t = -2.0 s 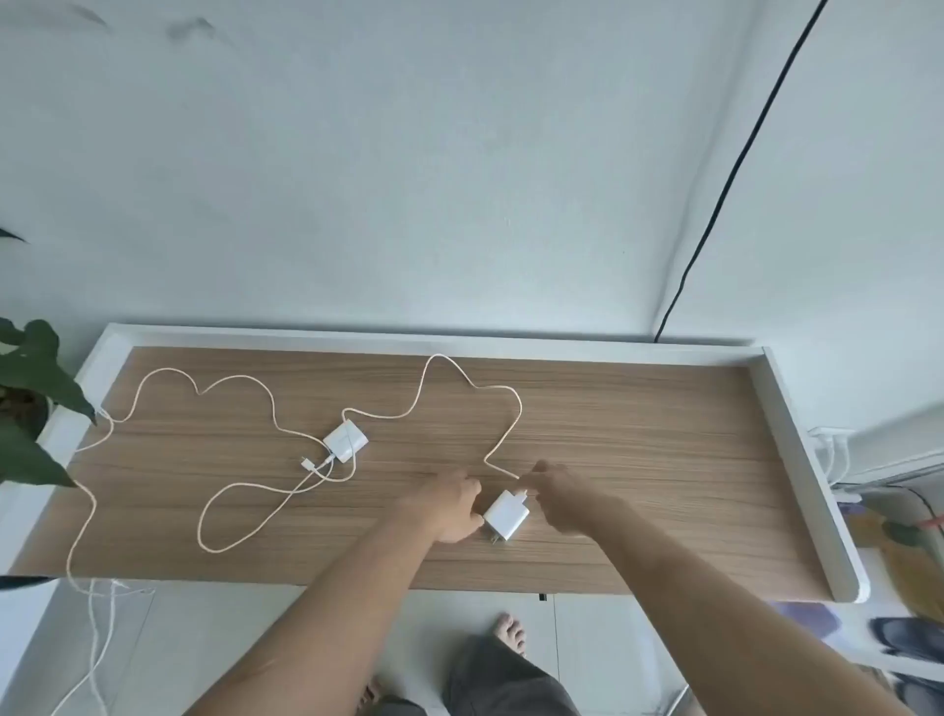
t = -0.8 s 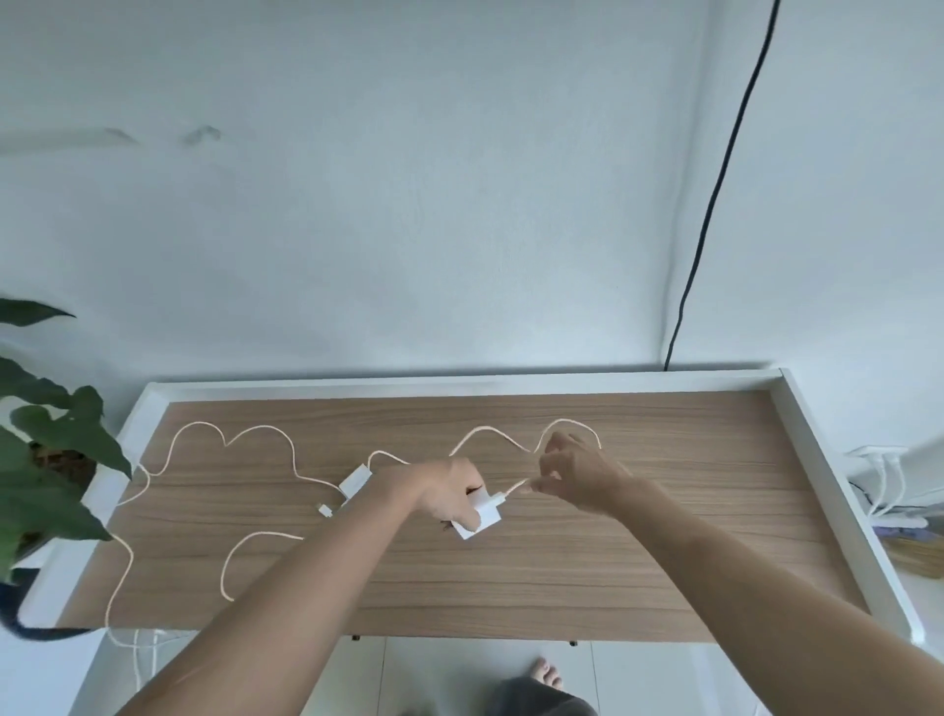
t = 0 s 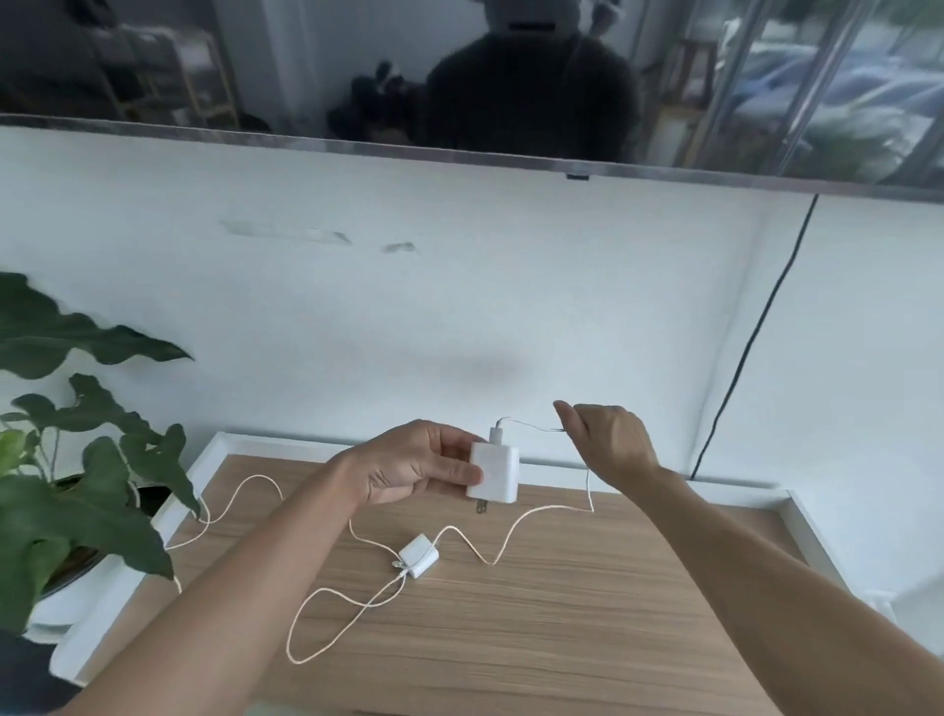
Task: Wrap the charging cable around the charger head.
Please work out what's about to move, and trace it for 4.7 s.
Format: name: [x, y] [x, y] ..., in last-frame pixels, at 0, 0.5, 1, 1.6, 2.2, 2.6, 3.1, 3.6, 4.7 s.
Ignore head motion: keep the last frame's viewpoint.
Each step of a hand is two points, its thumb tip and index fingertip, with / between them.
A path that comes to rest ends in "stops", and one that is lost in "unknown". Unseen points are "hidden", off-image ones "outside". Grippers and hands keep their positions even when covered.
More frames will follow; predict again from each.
white charger with cable: [494, 472] [379, 401] [292, 442] [340, 488] [260, 380] [245, 413] [267, 400] [352, 426] [355, 530]
left hand: [474, 480]/[494, 460] [360, 422]/[373, 404] [308, 454]/[300, 431] [334, 504]/[347, 462] [226, 421]/[236, 374] [257, 424]/[242, 394] [264, 417]/[252, 390] [345, 447]/[341, 426] [340, 545]/[354, 506]
right hand: [563, 405]/[600, 438] [478, 451]/[515, 492] [356, 514]/[383, 537] [351, 408]/[386, 390] [374, 486]/[370, 528] [351, 545]/[325, 529] [426, 434]/[425, 440] [481, 461]/[478, 473] [353, 424]/[366, 417]

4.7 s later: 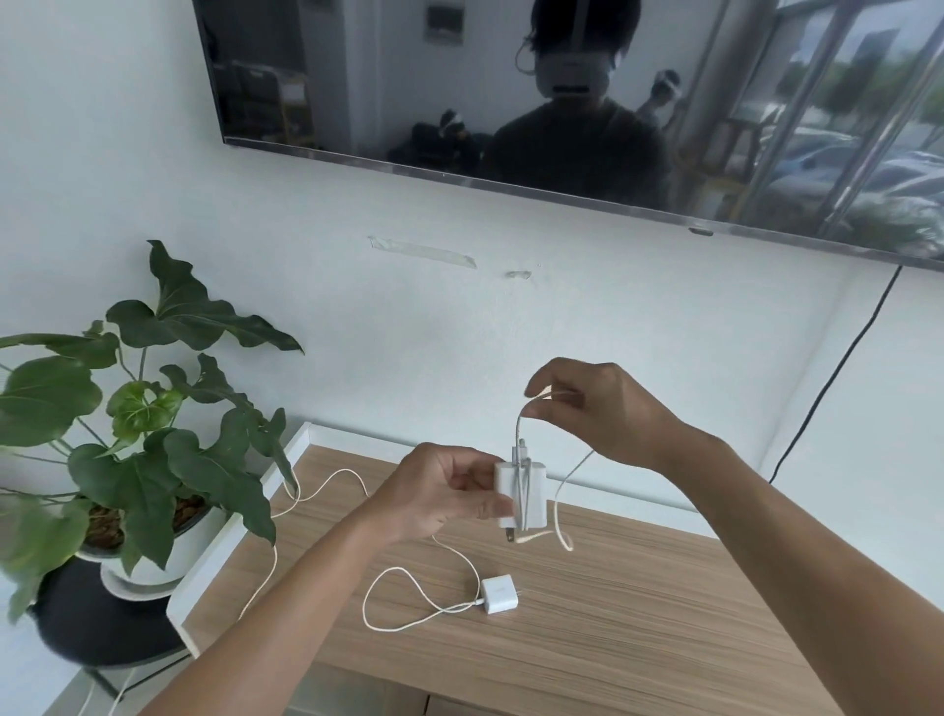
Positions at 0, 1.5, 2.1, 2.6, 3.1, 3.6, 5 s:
white charger with cable: [521, 495] [484, 444] [546, 513] [531, 452] [497, 418] [500, 435] [519, 431]
left hand: [504, 508]/[511, 479] [487, 459]/[483, 427] [538, 528]/[543, 487] [522, 467]/[532, 437] [488, 436]/[491, 411] [499, 448]/[499, 427] [506, 446]/[520, 430]
right hand: [528, 407]/[536, 403] [548, 479]/[530, 481] [567, 438]/[587, 424] [564, 464]/[557, 503] [540, 524]/[560, 540] [562, 499]/[608, 519] [555, 502]/[548, 528]

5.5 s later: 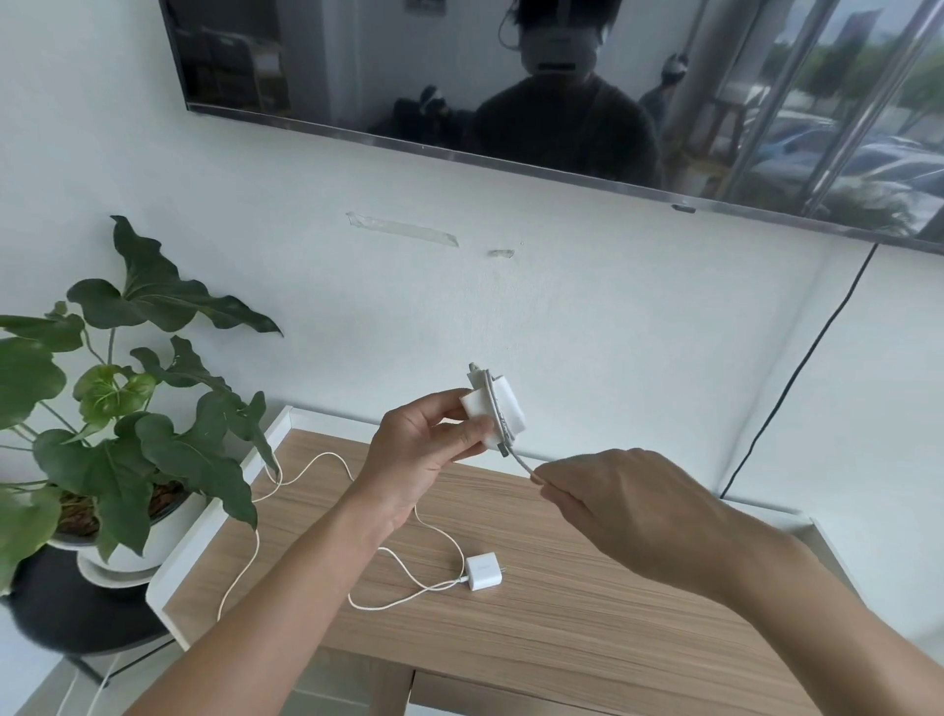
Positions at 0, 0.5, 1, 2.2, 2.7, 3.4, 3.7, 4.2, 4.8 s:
white charger with cable: [496, 410] [503, 411] [524, 410] [525, 405] [521, 401] [518, 409] [522, 417] [527, 434] [529, 491]
left hand: [489, 424]/[492, 401] [502, 425]/[488, 404] [517, 430]/[504, 406] [526, 417]/[512, 398] [521, 409]/[510, 395] [517, 417]/[513, 404] [507, 419]/[515, 407] [502, 409]/[527, 420] [514, 469]/[529, 484]
right hand: [543, 482]/[582, 503] [558, 423]/[553, 415] [570, 402]/[558, 411] [557, 419]/[552, 414] [553, 424]/[538, 401] [547, 416]/[541, 405] [561, 455]/[548, 379] [548, 466]/[539, 399] [549, 523]/[537, 462]

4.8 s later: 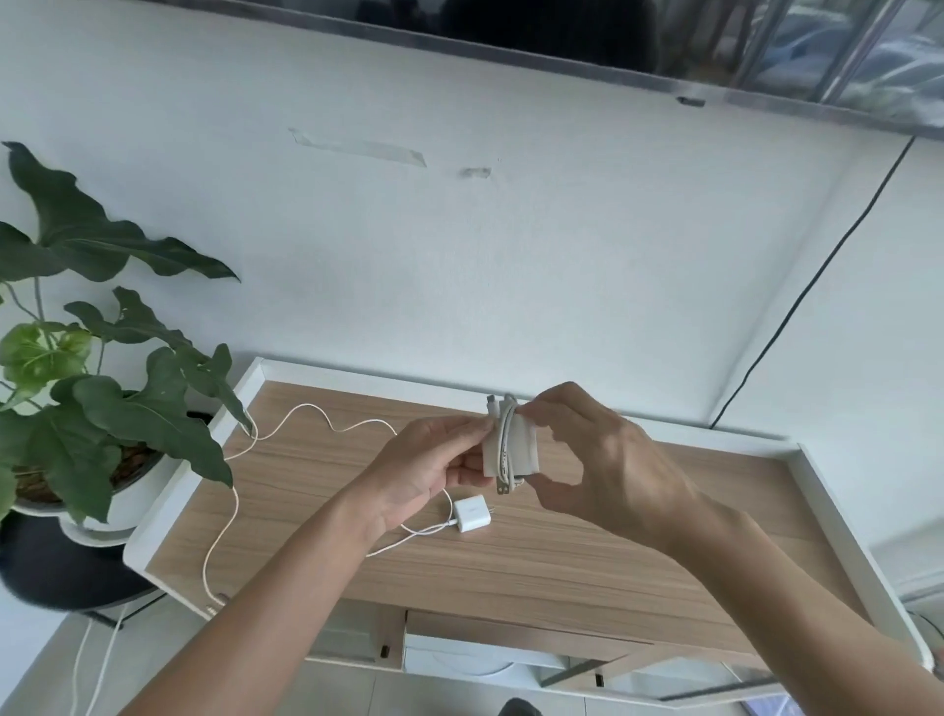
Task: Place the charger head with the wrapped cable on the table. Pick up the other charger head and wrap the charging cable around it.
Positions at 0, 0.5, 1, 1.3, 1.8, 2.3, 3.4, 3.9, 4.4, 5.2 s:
white charger with cable: [510, 446] [579, 526] [604, 550] [604, 547] [603, 558] stops
white charger with cable: [472, 512] [475, 508] [477, 514] [479, 518] [504, 448] [480, 421] [421, 370] [456, 307] [495, 302] [452, 295]
left hand: [494, 421]/[511, 435] [473, 522]/[464, 514] [478, 535]/[474, 496] [481, 534]/[471, 506] [518, 462]/[508, 420] [496, 423]/[468, 414] [417, 395]/[427, 363] [458, 313]/[457, 277] [490, 314]/[494, 272] [447, 305]/[444, 284]
right hand: [533, 477]/[519, 412] [576, 548]/[576, 504] [605, 571]/[597, 532] [606, 569]/[600, 531] [569, 539]/[571, 516] [523, 468]/[529, 484] [561, 427]/[546, 437] [541, 446]/[541, 418] [506, 353]/[505, 353] [483, 394]/[511, 424]

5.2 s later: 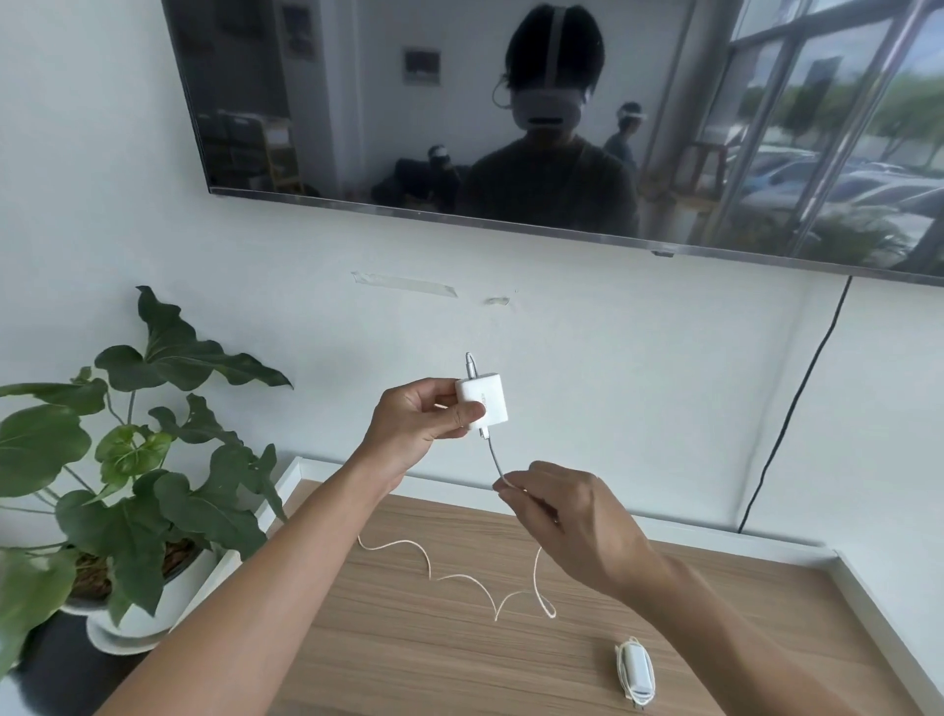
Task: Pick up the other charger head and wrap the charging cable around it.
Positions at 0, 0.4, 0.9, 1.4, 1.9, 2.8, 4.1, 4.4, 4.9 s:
white charger with cable: [482, 402] [496, 427] [521, 434] [510, 415] [478, 406] [534, 471] [492, 435] [517, 458] [543, 467]
left hand: [478, 409]/[475, 392] [490, 439]/[491, 415] [506, 444]/[517, 420] [505, 427]/[512, 402] [475, 417]/[475, 395] [528, 482]/[533, 452] [496, 444]/[494, 427] [517, 468]/[519, 448] [529, 474]/[540, 455]
right hand: [509, 483]/[533, 511] [529, 414]/[517, 417] [532, 391]/[542, 389] [543, 430]/[541, 451] [507, 496]/[534, 524] [551, 418]/[564, 412] [536, 472]/[562, 504] [555, 418]/[546, 428] [564, 417]/[576, 423]

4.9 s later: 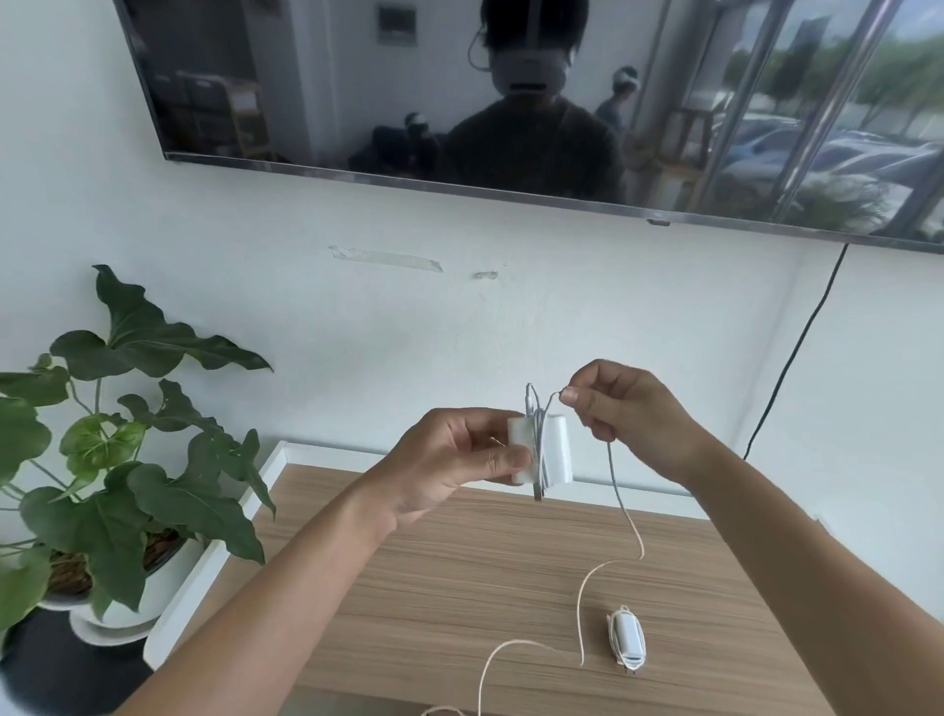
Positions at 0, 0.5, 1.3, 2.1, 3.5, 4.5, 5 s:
white charger with cable: [540, 450] [507, 400] [535, 460] [604, 444] [657, 470] [611, 437] [626, 450]
left hand: [526, 458]/[536, 437] [495, 412]/[503, 400] [533, 459]/[538, 444] [596, 447]/[602, 435] [652, 477]/[649, 458] [616, 444]/[609, 431] [613, 458]/[608, 443]
right hand: [560, 398]/[573, 404] [536, 482]/[528, 509] [571, 448]/[565, 458] [620, 426]/[618, 447] [688, 429]/[679, 437] [644, 530]/[638, 555] [684, 505]/[708, 532]

